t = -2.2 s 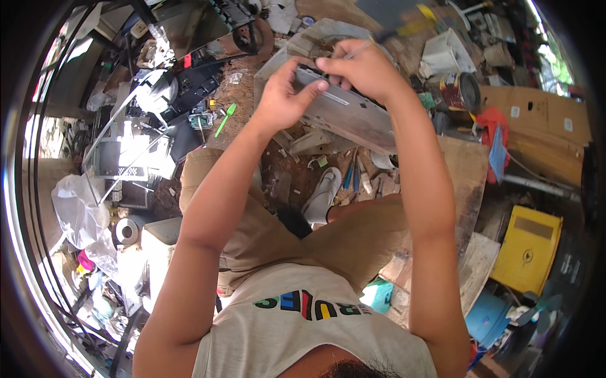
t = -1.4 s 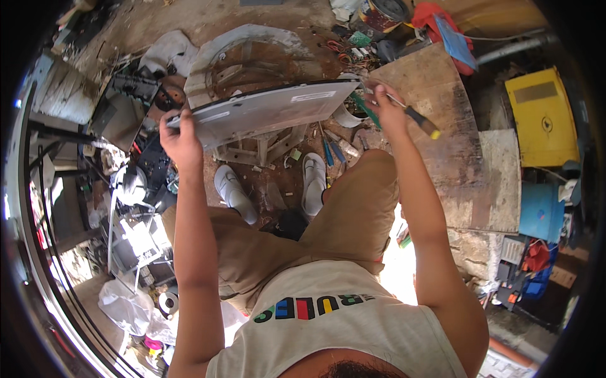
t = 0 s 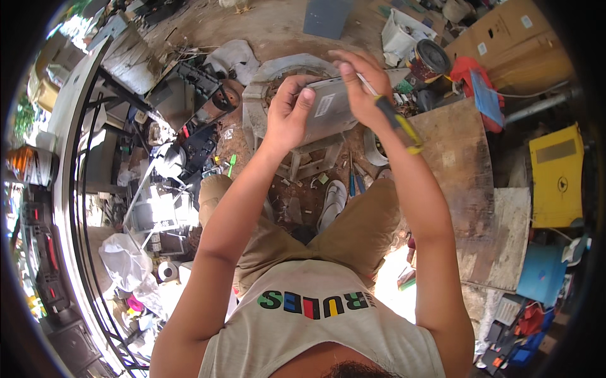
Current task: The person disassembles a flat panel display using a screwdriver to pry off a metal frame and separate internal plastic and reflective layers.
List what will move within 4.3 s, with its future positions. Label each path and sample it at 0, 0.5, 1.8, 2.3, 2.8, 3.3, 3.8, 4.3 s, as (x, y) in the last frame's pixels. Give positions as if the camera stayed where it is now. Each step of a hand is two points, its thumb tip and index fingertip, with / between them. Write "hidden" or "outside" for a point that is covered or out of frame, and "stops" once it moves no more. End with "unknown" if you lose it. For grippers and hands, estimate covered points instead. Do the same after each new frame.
flat display panel with gray metal back: (331, 109) (344, 103) (296, 91) (303, 118) (290, 124) (284, 121) stops
black and yellow screwdriver: (388, 113) (440, 131) (368, 137) (323, 138) (317, 163) (310, 149) (308, 144) (309, 142)
left hand: (309, 86)/(313, 82) (305, 79)/(312, 80) (207, 88)/(224, 79) (267, 114)/(267, 108) (268, 120)/(267, 116) stops
right hand: (339, 62)/(332, 53) (405, 90)/(394, 81) (348, 90)/(349, 84) (310, 108)/(312, 102) (299, 120)/(293, 103) (277, 120)/(283, 115) (276, 122)/(279, 119) (276, 122)/(282, 121)

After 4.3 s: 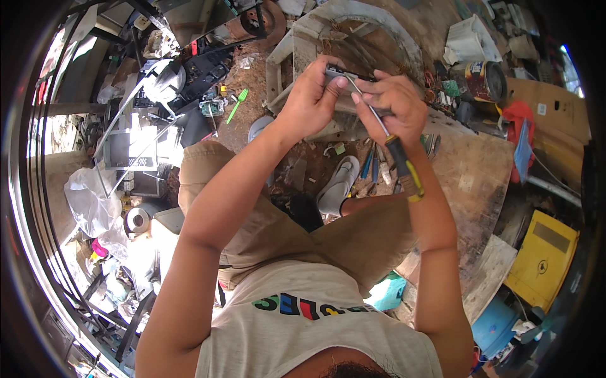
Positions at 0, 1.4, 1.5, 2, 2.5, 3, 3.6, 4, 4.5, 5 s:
flat display panel with gray metal back: (365, 97) (386, 111) (389, 114) (390, 115) (385, 114) (390, 118) (382, 110) (383, 113) stops
black and yellow screwdriver: (396, 151) (446, 91) (470, 152) (421, 173) (405, 181) (456, 68) (408, 171) (466, 94) (461, 73) (411, 177)
left hand: (344, 80)/(341, 69) (352, 81)/(340, 63) (353, 81)/(341, 63) (360, 82)/(340, 68) (361, 82)/(345, 63) (359, 83)/(345, 62) (358, 70)/(351, 56) (359, 72)/(354, 62) (360, 79)/(356, 72) (362, 77)/(357, 70)
right hand: (356, 96)/(370, 101) (379, 77)/(395, 76) (407, 94)/(419, 100) (392, 113)/(403, 122) (387, 114)/(397, 126) (397, 89)/(410, 91) (391, 107)/(401, 114) (399, 88)/(408, 89) (399, 81)/(407, 82) (384, 111)/(397, 125)

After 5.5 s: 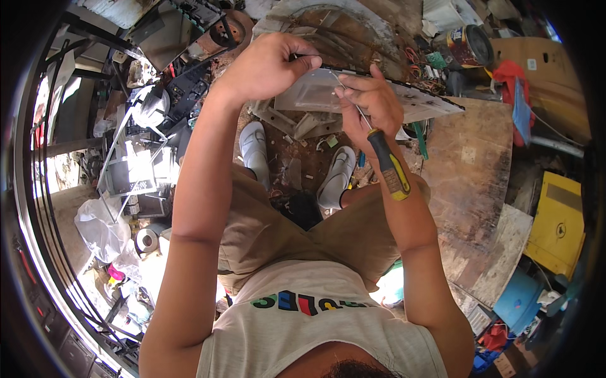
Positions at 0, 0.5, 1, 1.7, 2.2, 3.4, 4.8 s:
flat display panel with gray metal back: (341, 94) (335, 93) (356, 98) (371, 104) (366, 104) (384, 111) (382, 111)
black and yellow screwdriver: (380, 148) (374, 142) (391, 14) (417, 166) (407, 163) (451, 157) (463, 157)
left hand: (316, 62)/(313, 59) (316, 58)/(310, 59) (334, 68)/(322, 64) (325, 66)/(314, 69) (325, 68)/(313, 70) (370, 81)/(362, 74) (376, 84)/(370, 79)
right hand: (339, 90)/(351, 98) (340, 82)/(350, 88) (339, 60)/(348, 55) (385, 107)/(394, 115) (381, 104)/(388, 113) (414, 112)/(424, 118) (421, 117)/(432, 120)

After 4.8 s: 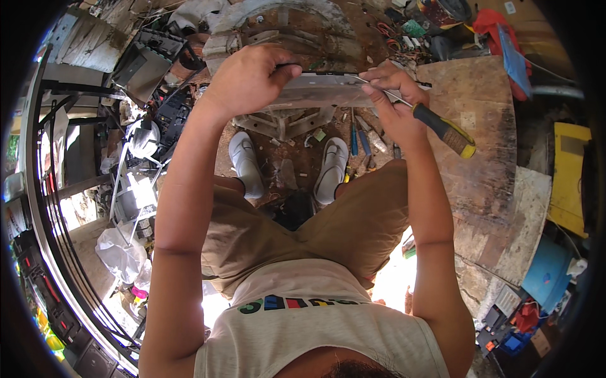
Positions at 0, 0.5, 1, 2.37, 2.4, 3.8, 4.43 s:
flat display panel with gray metal back: (312, 93) (314, 93) (305, 92) (296, 77) (293, 78) (311, 81) (303, 83)
black and yellow screwdriver: (428, 117) (413, 115) (356, 156) (409, 16) (415, 23) (446, 97) (451, 79)
left hand: (295, 68)/(294, 64) (295, 70)/(293, 65) (297, 68)/(297, 63) (286, 47)/(286, 46) (282, 48)/(283, 46) (360, 56)/(350, 51) (361, 55)/(348, 52)
right hand: (363, 85)/(375, 85) (348, 85)/(359, 85) (338, 93)/(345, 101) (332, 41)/(340, 35) (334, 40)/(341, 33) (388, 71)/(396, 69) (389, 69)/(394, 65)

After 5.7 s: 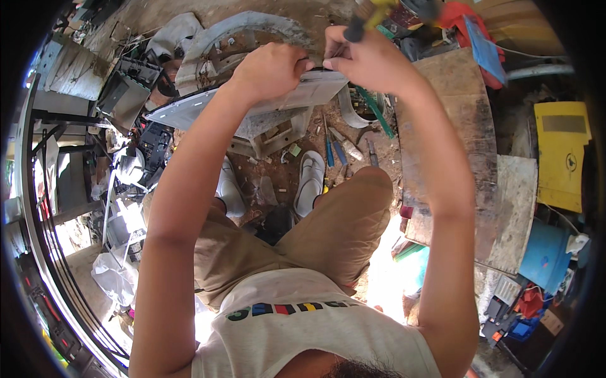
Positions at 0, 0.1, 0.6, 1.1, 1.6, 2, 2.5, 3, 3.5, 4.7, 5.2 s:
flat display panel with gray metal back: (260, 100) (262, 100) (272, 100) (271, 101) (266, 100) (275, 96) (268, 58) (247, 85) (307, 48) (267, 90) (270, 80)
black and yellow screwdriver: (360, 26) (384, 36) (400, 130) (399, 122) (405, 101) (408, 99) (366, 130) (326, 98) (360, 105) (334, 168) (357, 152)
left hand: (310, 63)/(301, 62) (309, 62)/(301, 64) (308, 65)/(298, 62) (307, 64)/(299, 65) (309, 64)/(298, 66) (322, 69)/(303, 63) (184, 27)/(213, 37) (176, 70)/(218, 47) (283, 37)/(296, 61) (299, 125)/(269, 108) (293, 123)/(265, 86)
right hand: (331, 57)/(338, 51) (337, 56)/(344, 50) (361, 85)/(369, 88) (356, 83)/(362, 84) (357, 78)/(364, 74) (381, 65)/(371, 60) (339, 46)/(346, 33) (284, 32)/(285, 18) (286, 59)/(347, 16) (272, 138)/(306, 36) (298, 122)/(309, 51)

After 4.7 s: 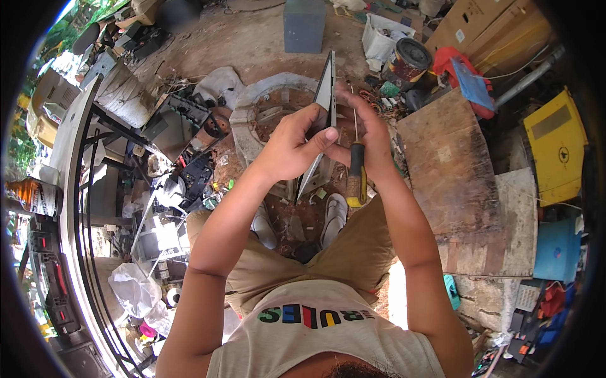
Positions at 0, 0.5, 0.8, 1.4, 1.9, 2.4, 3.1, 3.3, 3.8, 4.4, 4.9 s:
flat display panel with gray metal back: (321, 118) (321, 115) (315, 112) (297, 119) (307, 114) (307, 112) (305, 112) (310, 112) (307, 119) (273, 126) (258, 135)
black and yellow screwdriver: (357, 161) (369, 155) (367, 159) (431, 127) (428, 121) (416, 99) (395, 144) (380, 142) (389, 144) (348, 181) (304, 186)
left hand: (338, 134)/(321, 129) (335, 134)/(319, 117) (304, 66)/(284, 53) (277, 97)/(240, 91) (305, 96)/(290, 84) (305, 96)/(292, 86) (305, 91)/(295, 85) (309, 93)/(299, 86) (292, 88)/(286, 75) (310, 154)/(287, 95) (279, 155)/(261, 122)
right hand: (322, 145)/(339, 92) (335, 138)/(339, 101) (345, 126)/(348, 106) (396, 93)/(381, 81) (371, 96)/(372, 95) (352, 93)/(355, 88) (349, 97)/(353, 102) (350, 93)/(357, 99) (353, 112)/(345, 103) (308, 137)/(311, 124) (271, 151)/(275, 115)

